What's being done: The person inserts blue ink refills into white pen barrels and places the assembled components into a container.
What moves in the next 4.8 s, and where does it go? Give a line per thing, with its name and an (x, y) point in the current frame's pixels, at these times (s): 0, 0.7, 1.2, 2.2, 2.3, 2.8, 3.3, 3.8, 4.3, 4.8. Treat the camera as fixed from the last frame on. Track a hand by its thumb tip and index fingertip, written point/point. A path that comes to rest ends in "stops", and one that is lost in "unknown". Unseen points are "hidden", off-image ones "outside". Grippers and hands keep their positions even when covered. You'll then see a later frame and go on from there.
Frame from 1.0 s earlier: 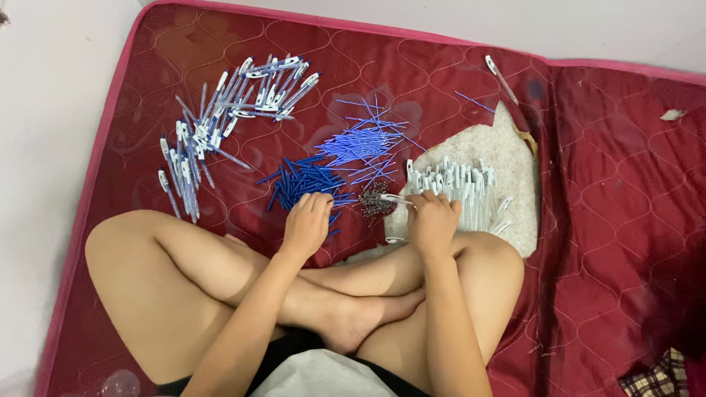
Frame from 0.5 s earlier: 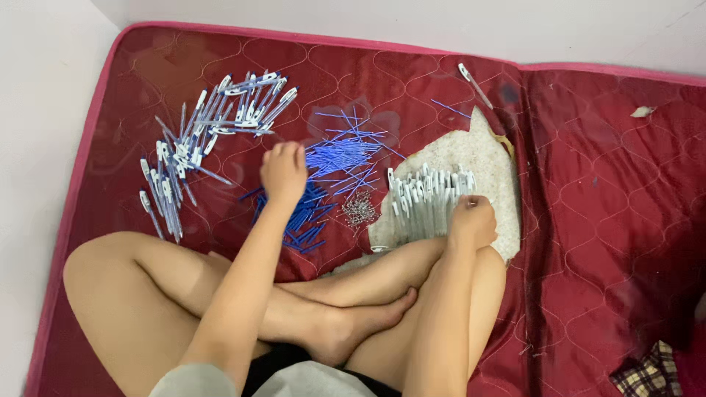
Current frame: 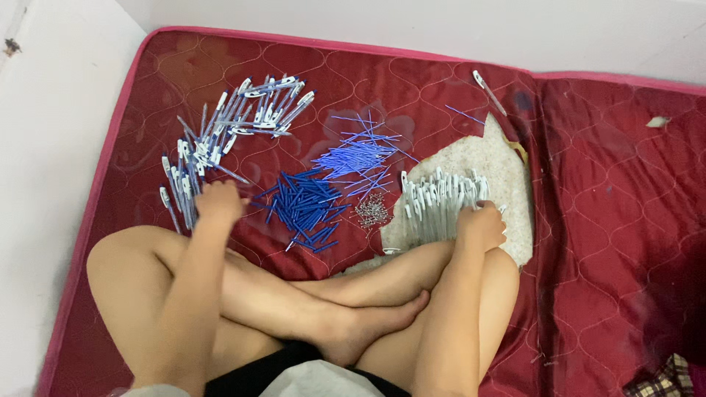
white and clear pen barrel: hidden (471, 201) (349, 211) (382, 223) (382, 221) (393, 221) (359, 188) (203, 173) hidden hidden
white and clear pen barrel: hidden hidden hidden hidden hidden hidden hidden hidden (473, 203) (350, 233)
thin blue ink refill: hidden hidden (336, 234) (356, 221) (355, 219) (367, 219) hidden hidden hidden hidden
thin blue ink refill: hidden hidden hidden hidden hidden hidden hidden hidden (224, 182) (328, 236)
left hand: (249, 199)/(230, 188) (193, 206)/(189, 209) (335, 243)/(334, 241) (284, 221)/(290, 223) (293, 218)/(285, 211) (358, 213)/(352, 219) (365, 187)/(344, 182) (236, 176)/(217, 176) (239, 190)/(239, 197) (343, 252)/(335, 256)
right hand: (473, 210)/(479, 206) (466, 198)/(473, 190) (340, 222)/(331, 220) (387, 227)/(385, 222) (386, 226)/(384, 220) (400, 224)/(399, 221) (433, 210)/(433, 207) (465, 208)/(473, 206) (467, 204)/(475, 200) (342, 234)/(338, 228)

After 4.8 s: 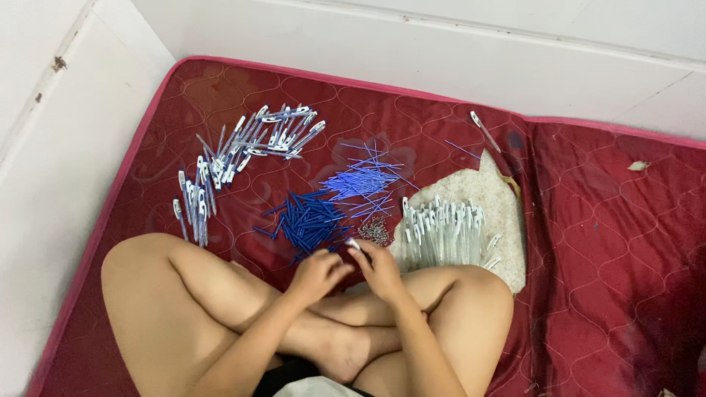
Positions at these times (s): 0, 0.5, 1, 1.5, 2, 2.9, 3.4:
white and clear pen barrel: (357, 248) (346, 254) (382, 236) (378, 235) (397, 234) (271, 147) hidden
thin blue ink refill: (335, 250) (344, 238) (353, 227) (361, 232) (361, 227) hidden hidden
left hand: (348, 267)/(340, 270) (338, 245)/(333, 262) (298, 229)/(304, 232) (363, 236)/(361, 225) (371, 236)/(349, 222) (281, 163)/(281, 159) (341, 236)/(334, 237)
right hand: (349, 248)/(345, 243) (345, 256)/(345, 250) (375, 237)/(374, 230) (374, 239)/(371, 232) (397, 240)/(395, 233) (471, 222)/(477, 214) (327, 255)/(345, 215)

